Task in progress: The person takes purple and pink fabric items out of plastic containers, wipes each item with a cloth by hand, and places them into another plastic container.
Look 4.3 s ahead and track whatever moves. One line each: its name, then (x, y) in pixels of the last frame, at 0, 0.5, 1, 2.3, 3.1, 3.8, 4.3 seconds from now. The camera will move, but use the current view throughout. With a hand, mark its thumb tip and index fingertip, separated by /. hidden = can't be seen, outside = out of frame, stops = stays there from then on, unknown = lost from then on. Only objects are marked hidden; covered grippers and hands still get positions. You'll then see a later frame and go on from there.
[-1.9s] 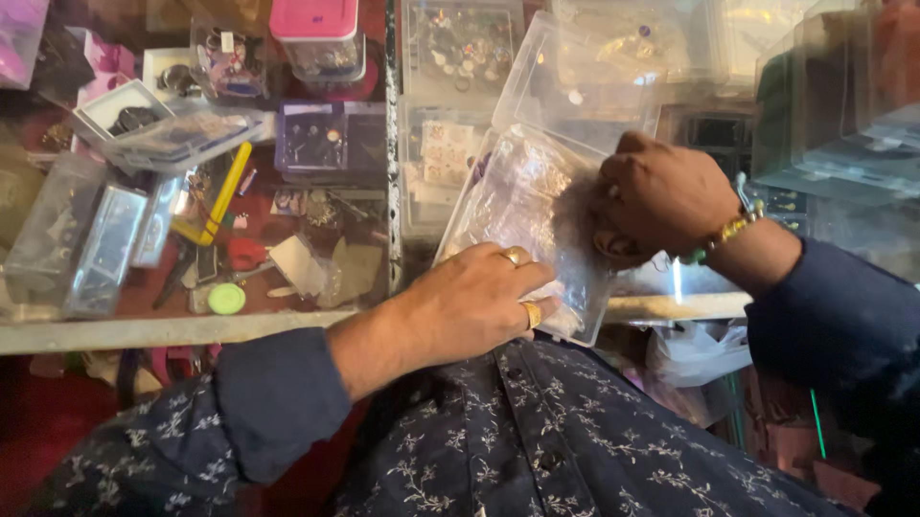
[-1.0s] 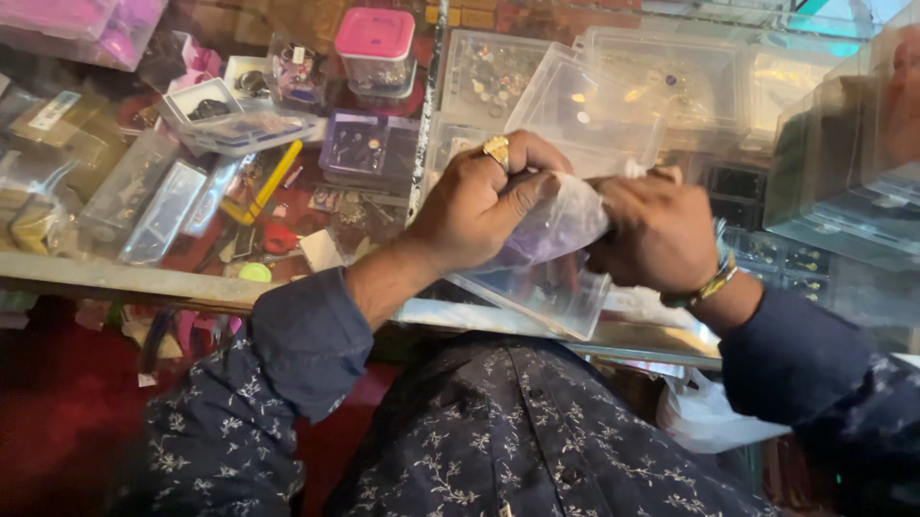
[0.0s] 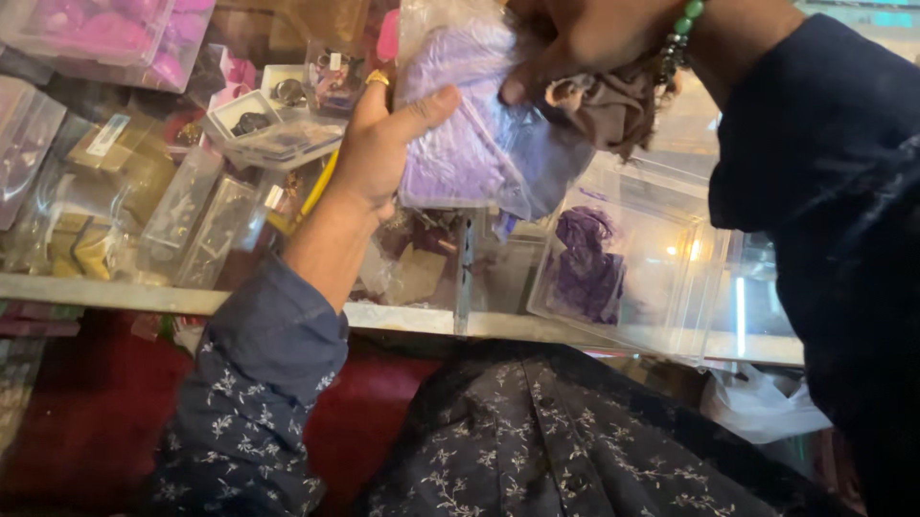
clear hinged plastic box: (625, 273) (625, 273) (625, 273) (625, 273) (625, 273) (625, 216) outside
large bag of lavender fabric: (467, 122) (421, 152) (426, 150) (411, 135) stops
small shiny purple packet: (586, 269) (586, 269) (586, 269) (596, 291) (395, 138) (390, 118) (390, 118)
folded shiny purple packet: (539, 180) (476, 205) hidden (735, 172) (446, 131) (450, 120) (450, 120)
tan wiping cloth: (607, 103) (556, 167) (609, 205) (765, 253) (525, 188) (740, 291) outside
left hand: (445, 97)/(438, 71) (379, 121)/(400, 125) (376, 153)/(332, 140) (574, 284)/(574, 283) (386, 122)/(366, 91) (590, 122)/(595, 91) outside
right hand: (517, 95)/(550, 63) (488, 161)/(495, 113) (544, 187)/(549, 154) (740, 197)/(741, 157) (469, 162)/(450, 86) (721, 217)/(703, 206) outside

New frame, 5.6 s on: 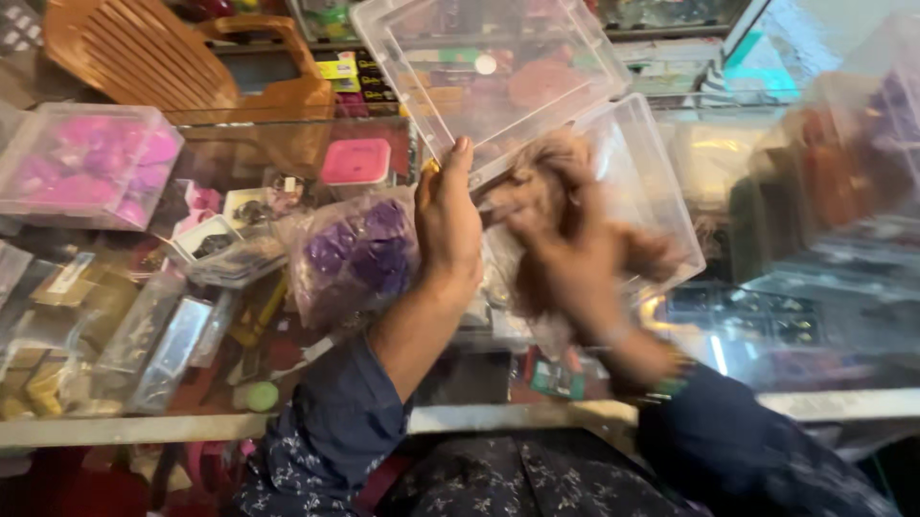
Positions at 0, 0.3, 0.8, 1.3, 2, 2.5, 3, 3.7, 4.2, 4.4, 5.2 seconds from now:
clear hinged plastic box: (589, 208) (556, 258) (553, 275) (572, 274) (595, 350) (568, 343) (587, 318) stops
large bag of lavender fabric: (349, 258) (349, 258) (349, 258) (349, 258) (349, 258) (349, 258) (366, 265) (370, 280) (507, 226) (650, 280) (592, 333)
small shiny purple packet: (328, 250) (328, 250) (328, 250) (328, 250) (328, 250) (328, 250) (328, 250) (344, 263) (466, 210) (602, 253) (575, 311)
folded shiny purple packet: (382, 247) (382, 247) (382, 247) (382, 247) (382, 247) (382, 247) (382, 247) (395, 262) (532, 202) (677, 255) (632, 328)
tan wiping cloth: (553, 215) (557, 309) (502, 379) (534, 382) (517, 288) (570, 306) (471, 386) (471, 386) (471, 386) (471, 386) (511, 358)
left hand: (454, 144)/(470, 145) (456, 180)/(475, 200) (451, 167)/(468, 185) (471, 176)/(478, 189) (549, 264)/(546, 243) (503, 214)/(494, 198) (358, 268)/(293, 233) (381, 278)/(326, 230) (508, 238)/(450, 164) (625, 289)/(566, 208) (516, 355)/(490, 302)
right hand: (555, 211)/(568, 168) (549, 309)/(521, 287) (514, 333)/(513, 317) (550, 354)/(529, 322) (550, 218)/(555, 149) (608, 271)/(583, 259) (488, 309)/(470, 255) (398, 267)/(407, 212) (559, 210)/(560, 154) (683, 258)/(678, 182) (639, 331)/(630, 267)

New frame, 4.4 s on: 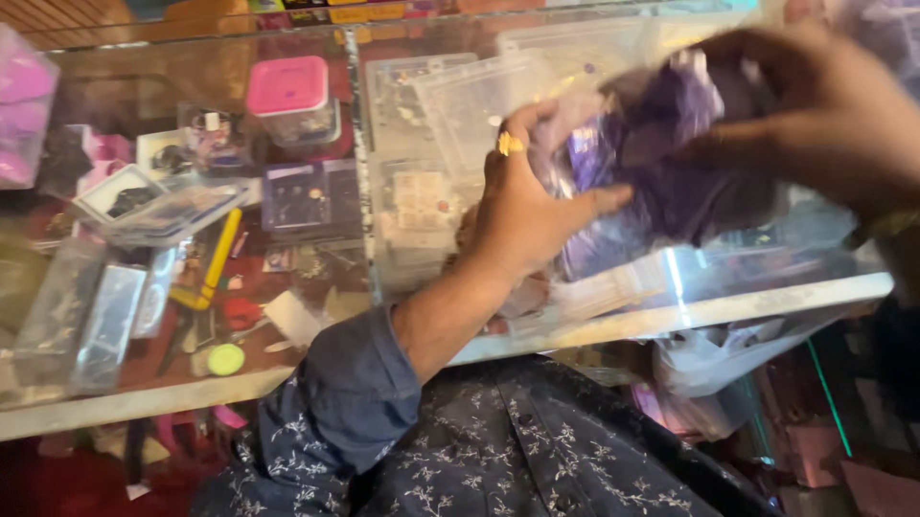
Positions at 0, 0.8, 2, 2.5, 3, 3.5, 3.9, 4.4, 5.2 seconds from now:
clear hinged plastic box: (589, 266) (589, 266) (589, 266) (589, 266) (589, 266) (589, 266) (589, 266) (556, 220) (565, 216)
large bag of lavender fabric: (647, 180) (575, 250) (571, 216) stops
small shiny purple packet: (592, 155) (563, 224) stops
folded shiny purple packet: (683, 144) (619, 238) (615, 193) stops
tan wiping cloth: (496, 273) (502, 285) (407, 228) stops
left hand: (612, 198)/(544, 112) (498, 283)/(465, 229) (563, 294)/(515, 217) (538, 277)/(523, 228) (546, 291)/(542, 294) (576, 283)/(554, 214) (588, 293)/(571, 221) (407, 88)/(423, 81) (573, 341)/(582, 281)
right hand: (676, 157)/(670, 69) (621, 247)/(611, 179) (578, 282)/(595, 190) (575, 289)/(563, 222) (569, 281)/(551, 210) (603, 271)/(597, 198) (595, 281)/(584, 206) (633, 37)/(561, 75) (651, 297)/(625, 221)

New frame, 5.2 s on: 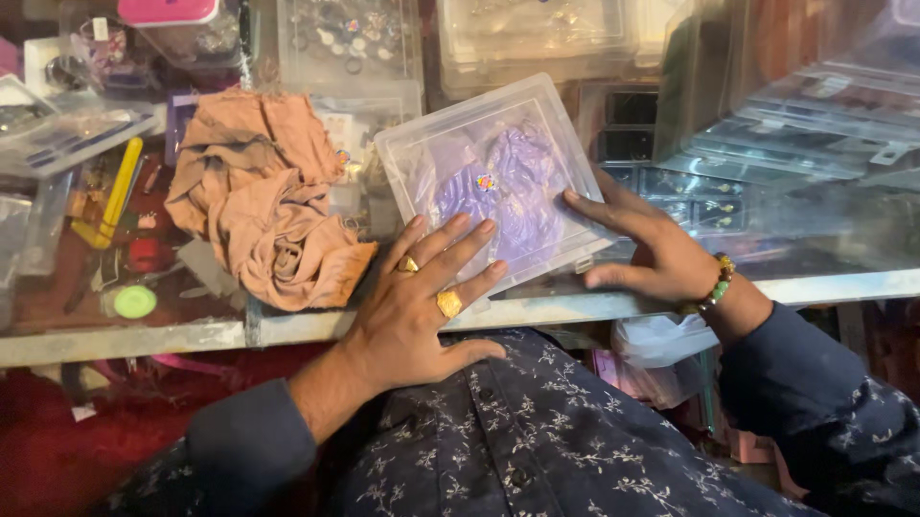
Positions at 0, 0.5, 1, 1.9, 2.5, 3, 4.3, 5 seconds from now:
clear hinged plastic box: (492, 190) (490, 196) (489, 201) outside (369, 220) (314, 137) (354, 217) (379, 166)
large bag of lavender fabric: (486, 194) (486, 194) (486, 209) outside (376, 233) hidden hidden (390, 171)
small shiny purple packet: (467, 201) (467, 201) (456, 218) (377, 235) (331, 244) hidden hidden hidden
folded shiny purple packet: (525, 191) (525, 191) (517, 205) (452, 218) (413, 225) hidden hidden hidden
tan wiping cloth: (266, 198) (266, 198) (266, 198) (258, 163) (554, 37) (329, 219) (359, 186) (523, 27)
left hand: (488, 332)/(502, 268) (479, 324)/(498, 288) (471, 297)/(402, 228) outside (295, 332)/(298, 253) (348, 302)/(259, 209) (394, 283)/(365, 238) (333, 219)/(326, 166)
right hand: (583, 286)/(566, 199) (583, 273)/(571, 217) (575, 248)/(585, 189) (269, 244)/(233, 180) (572, 50)/(562, 11) (411, 200)/(370, 157) (441, 130)/(418, 100) (435, 148)/(438, 64)

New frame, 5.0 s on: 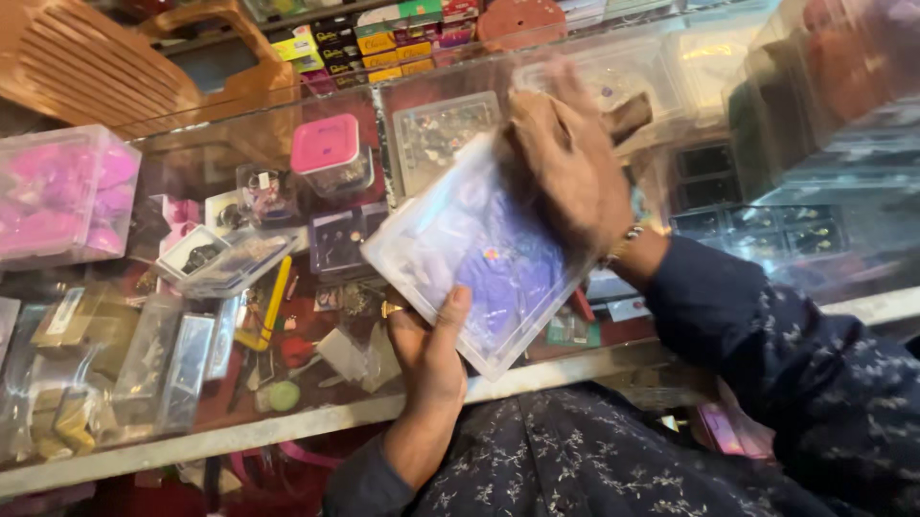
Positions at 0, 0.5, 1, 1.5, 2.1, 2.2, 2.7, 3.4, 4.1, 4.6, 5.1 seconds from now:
clear hinged plastic box: (486, 256) (459, 230) (491, 231) (473, 266) (654, 118) (695, 91) outside outside hidden hidden hidden
large bag of lavender fabric: (486, 258) (463, 236) hidden hidden (640, 141) (688, 96) outside outside hidden hidden hidden
small shiny purple packet: hidden hidden hidden hidden hidden (626, 126) outside outside hidden hidden hidden
folded shiny purple packet: hidden hidden hidden hidden hidden (718, 83) outside outside hidden hidden hidden
tan wiping cloth: (568, 144) (582, 197) (587, 139) (586, 308) (724, 233) (697, 240) outside outside (729, 186) (437, 221) (220, 208)
left hand: (447, 300)/(434, 263) (401, 268)/(452, 239) (440, 262)/(488, 244) (473, 250)/(522, 223) (566, 162)/(587, 145) (602, 127)/(608, 112) outside outside (704, 287)/(690, 240) (514, 264)/(522, 236) (128, 199)/(45, 226)
right hand: (513, 236)/(508, 177) (563, 219)/(564, 178) (525, 266)/(533, 210) (518, 245)/(526, 188) (674, 244)/(660, 232) (722, 264)/(720, 268) outside outside (728, 255)/(725, 221) (482, 203)/(474, 196) (207, 192)/(212, 172)

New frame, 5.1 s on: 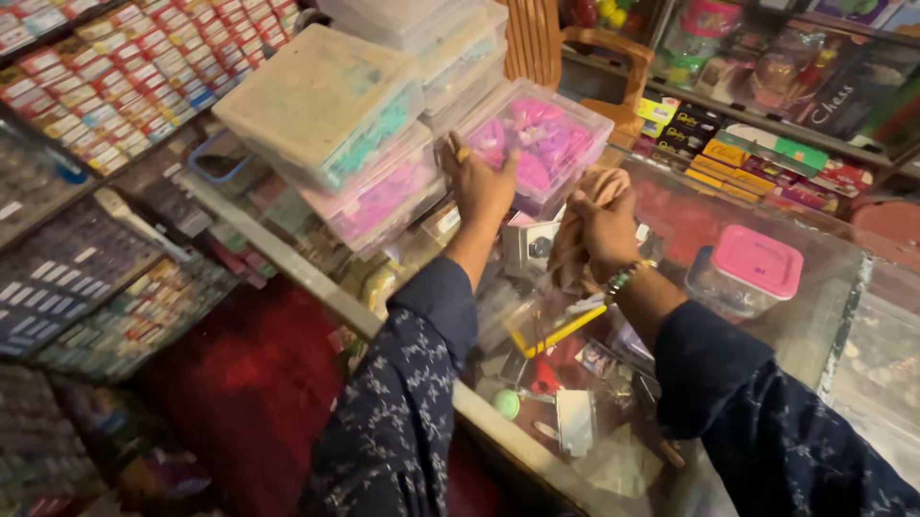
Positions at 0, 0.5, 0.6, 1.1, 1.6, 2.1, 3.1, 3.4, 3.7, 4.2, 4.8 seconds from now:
tan wiping cloth: (586, 215) (578, 247) (579, 269) outside outside outside hidden outside outside outside outside
clear box of pink fabric: (532, 141) (549, 154) (559, 174) (768, 456) outside outside hidden hidden outside hidden outside
left hand: (517, 152)/(451, 130) (521, 189)/(492, 174) (527, 208)/(498, 188) (622, 420)/(594, 390) outside/(696, 411) outside/(789, 427) outside outside outside outside outside/(866, 457)
right hand: (582, 193)/(599, 181) (591, 210)/(600, 195) (598, 244)/(607, 232) (767, 503)/(772, 461) outside outside outside outside outside outside outside

